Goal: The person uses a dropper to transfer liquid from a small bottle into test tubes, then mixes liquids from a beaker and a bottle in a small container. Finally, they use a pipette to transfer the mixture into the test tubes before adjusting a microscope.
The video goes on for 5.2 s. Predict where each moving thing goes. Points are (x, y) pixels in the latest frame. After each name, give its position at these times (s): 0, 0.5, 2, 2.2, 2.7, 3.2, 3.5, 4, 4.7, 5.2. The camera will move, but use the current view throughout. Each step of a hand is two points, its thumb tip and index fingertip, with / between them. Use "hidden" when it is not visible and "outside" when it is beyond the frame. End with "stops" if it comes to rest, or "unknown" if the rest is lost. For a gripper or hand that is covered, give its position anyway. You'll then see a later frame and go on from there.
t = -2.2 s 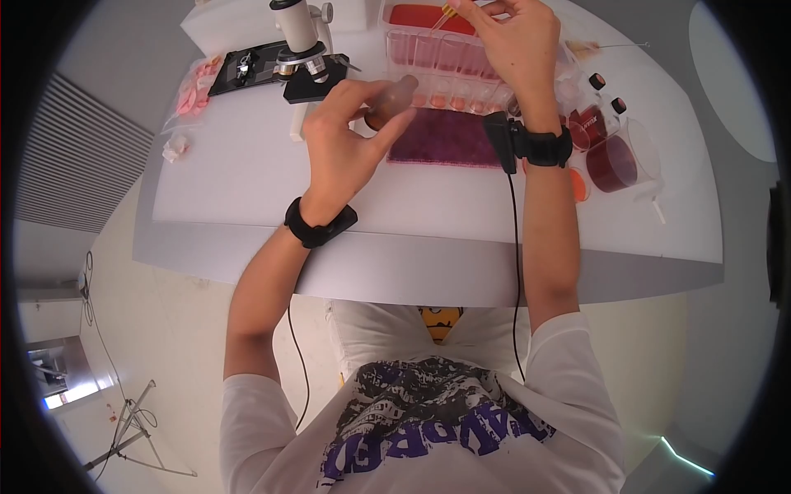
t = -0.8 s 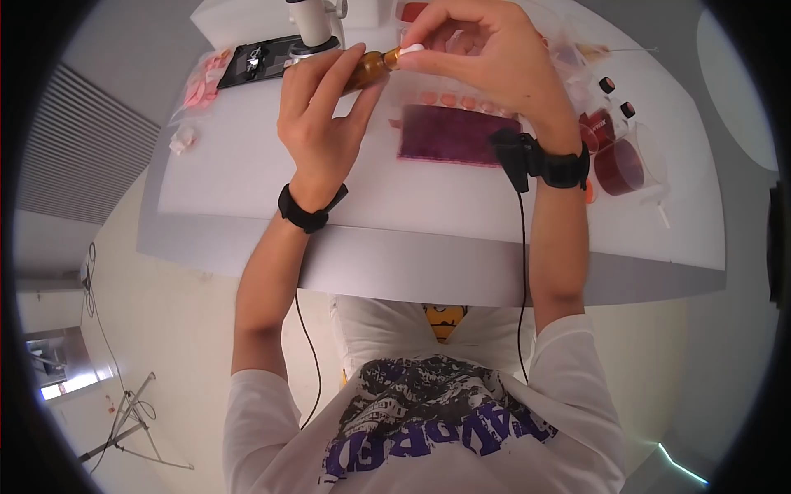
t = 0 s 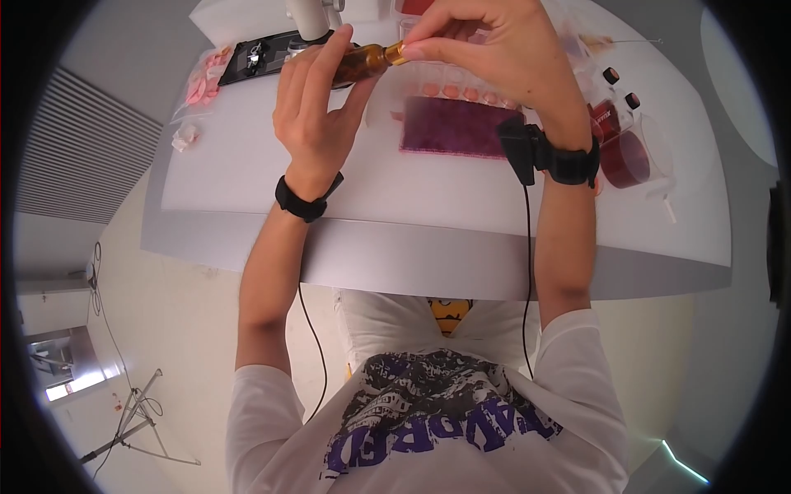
small amber glass bottle: (358, 64) (360, 68) (402, 92) (400, 91) (384, 77) (422, 101) (464, 123) (532, 229) (559, 130) (548, 129)
dropper with gold collar and white bulb: (395, 53) (392, 44) (428, 9) (428, 7) (411, 28) (435, 75) (496, 99) (560, 228) (564, 111) (558, 116)
left hand: (373, 65)/(352, 28) (381, 70)/(358, 36) (419, 102)/(401, 72) (416, 101)/(397, 71) (403, 85)/(378, 54) (431, 109)/(430, 77) (476, 139)/(478, 106) (533, 241)/(543, 214) (543, 187)/(539, 136) (536, 170)/(532, 136)
right hand: (416, 51)/(423, 43) (409, 37)/(411, 24) outside outside (420, 12)/(428, 13) (450, 67)/(437, 55) (488, 111)/(505, 85) (560, 244)/(567, 216) (563, 115)/(568, 114) (558, 91)/(558, 92)

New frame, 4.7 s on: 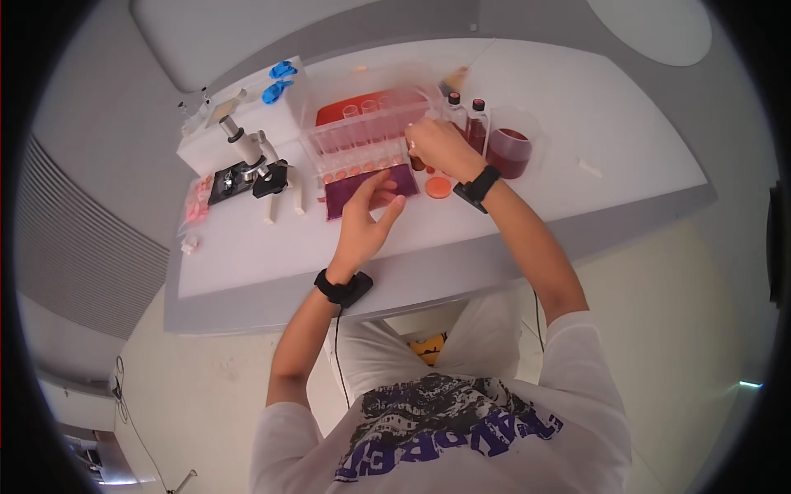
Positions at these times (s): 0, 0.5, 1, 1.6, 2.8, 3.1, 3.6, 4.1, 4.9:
small amber glass bottle: (411, 143) (411, 143) (410, 139) (341, 149) (305, 176) (302, 176) (300, 168) stops
dropper with gold collar and white bulb: (408, 131) (407, 132) (410, 125) (341, 125) (294, 154) (294, 156) (294, 149) (299, 150) (302, 128)
left hand: (400, 201)/(386, 171) (383, 192)/(384, 174) (376, 182)/(386, 167) (362, 148)/(359, 135) (317, 167)/(312, 168) (314, 166)/(310, 166) (305, 165)/(301, 157) stops
right hand: (414, 149)/(419, 146) (413, 134)/(414, 135) (414, 123)/(411, 120) (331, 124)/(342, 118) (288, 149)/(289, 141) (287, 148)/(291, 147) (284, 140)/(287, 142) (290, 142)/(297, 142) (293, 119)/(295, 117)

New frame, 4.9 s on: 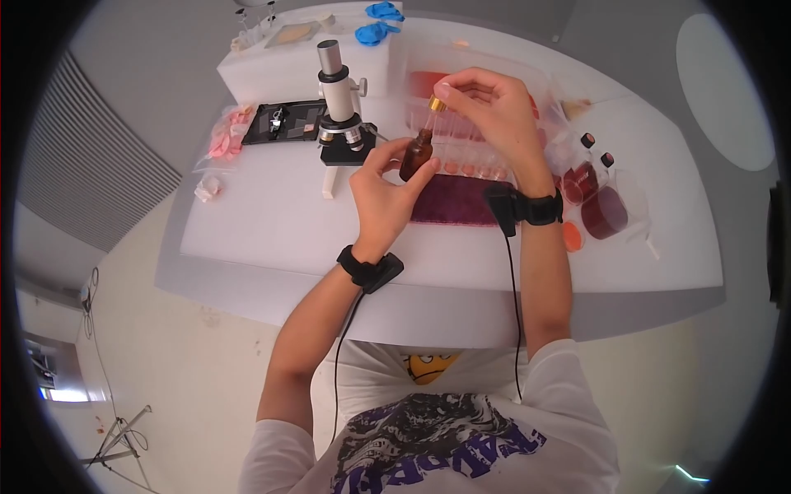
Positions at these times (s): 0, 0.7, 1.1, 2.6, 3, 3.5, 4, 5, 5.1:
small amber glass bottle: (417, 156) (420, 156) (438, 177) (429, 179) stops
dropper with gold collar and white bulb: (438, 105) (449, 71) (433, 77) stops
left hand: (433, 162)/(415, 143) (437, 165)/(421, 143) (453, 190)/(445, 160) (443, 190)/(438, 167) (441, 191)/(437, 167) (441, 191)/(435, 168) (438, 188)/(432, 164) stops
right hand: (441, 92)/(439, 88) (456, 61)/(456, 59) (437, 64)/(442, 67) (437, 72)/(438, 73) stops

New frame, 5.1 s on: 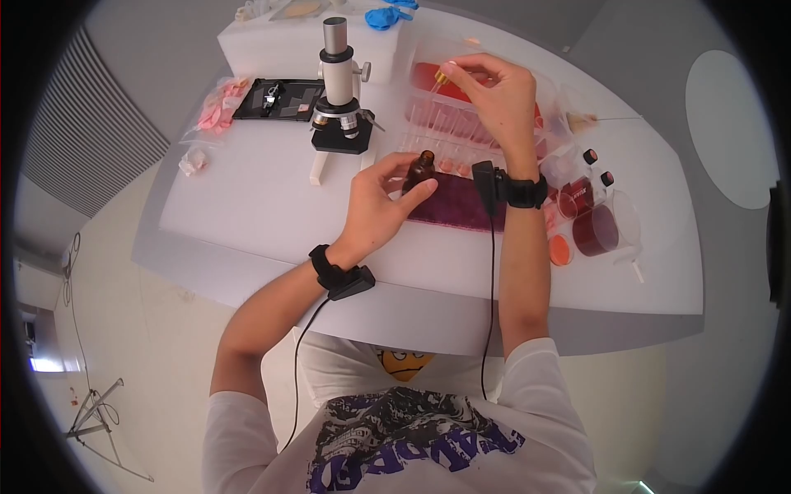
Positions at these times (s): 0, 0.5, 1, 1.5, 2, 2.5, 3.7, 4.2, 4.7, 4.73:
small amber glass bottle: (419, 174) (404, 158) (393, 155) (397, 155) (404, 157) (408, 161) hidden hidden (417, 167) (417, 167)
dropper with gold collar and white bulb: (442, 77) (439, 78) (400, 133) (408, 135) (426, 114) (453, 76) stops
left hand: (432, 187)/(426, 160) (418, 169)/(410, 147) (409, 159)/(395, 134) (415, 163)/(398, 136) (420, 165)/(411, 146) (422, 172)/(415, 148) unknown
right hand: (447, 66)/(452, 65) (445, 66)/(448, 63) (405, 126)/(411, 123) (415, 124)/(419, 121) (433, 101)/(432, 99) (458, 67)/(462, 69) (454, 68)/(460, 67) stops

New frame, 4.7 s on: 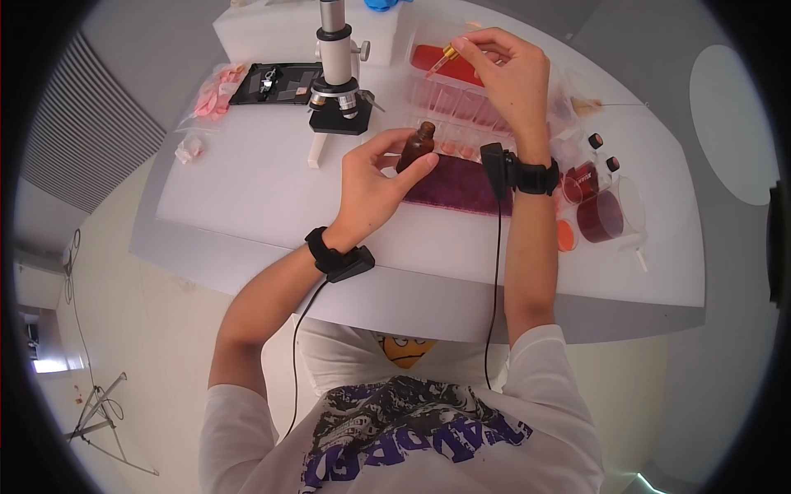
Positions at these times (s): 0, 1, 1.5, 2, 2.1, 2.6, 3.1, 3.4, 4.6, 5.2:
small amber glass bottle: (418, 147) (418, 148) (419, 148) (419, 149) (419, 149) (419, 150) (420, 149) (421, 150) (396, 139) (396, 141)
dropper with gold collar and white bulb: (451, 52) (448, 54) (448, 56) (447, 56) (447, 56) (448, 55) (446, 58) (445, 59) (415, 117) (419, 121)
right hand: (457, 41)/(462, 39) (453, 46)/(461, 44) (451, 48)/(460, 46) (451, 49)/(460, 48) (450, 49)/(459, 48) (453, 46)/(460, 43) (452, 50)/(453, 49) (451, 52)/(455, 49) (425, 100)/(428, 95) (435, 120)/(432, 114)

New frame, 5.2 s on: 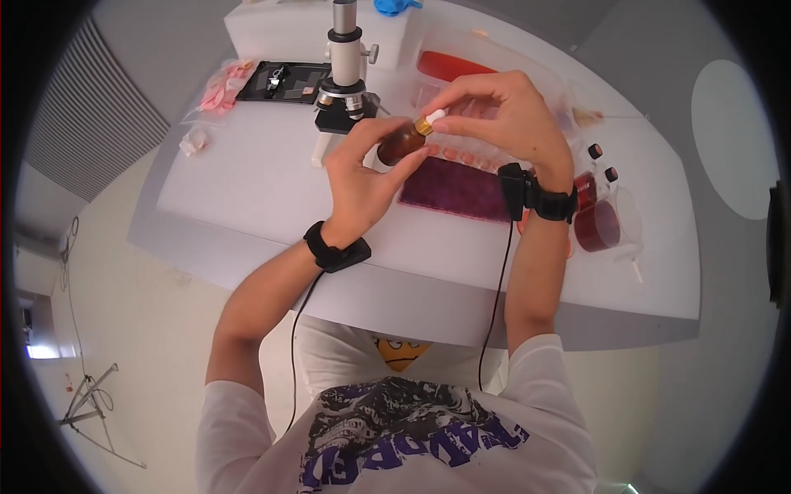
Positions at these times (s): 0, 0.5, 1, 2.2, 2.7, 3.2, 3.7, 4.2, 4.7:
small amber glass bottle: (400, 143) (408, 144) (415, 149) (428, 169) stops
dropper with gold collar and white bulb: (424, 125) (454, 91) (491, 65) (490, 67) (489, 67) stops
left hand: (421, 151)/(406, 121) (426, 154)/(414, 128) (428, 157)/(423, 138) (437, 184)/(439, 161) (438, 184)/(439, 163) unknown
right hand: (440, 124)/(437, 118) (463, 80)/(460, 80) (498, 58)/(503, 60) (497, 60)/(501, 61) stops

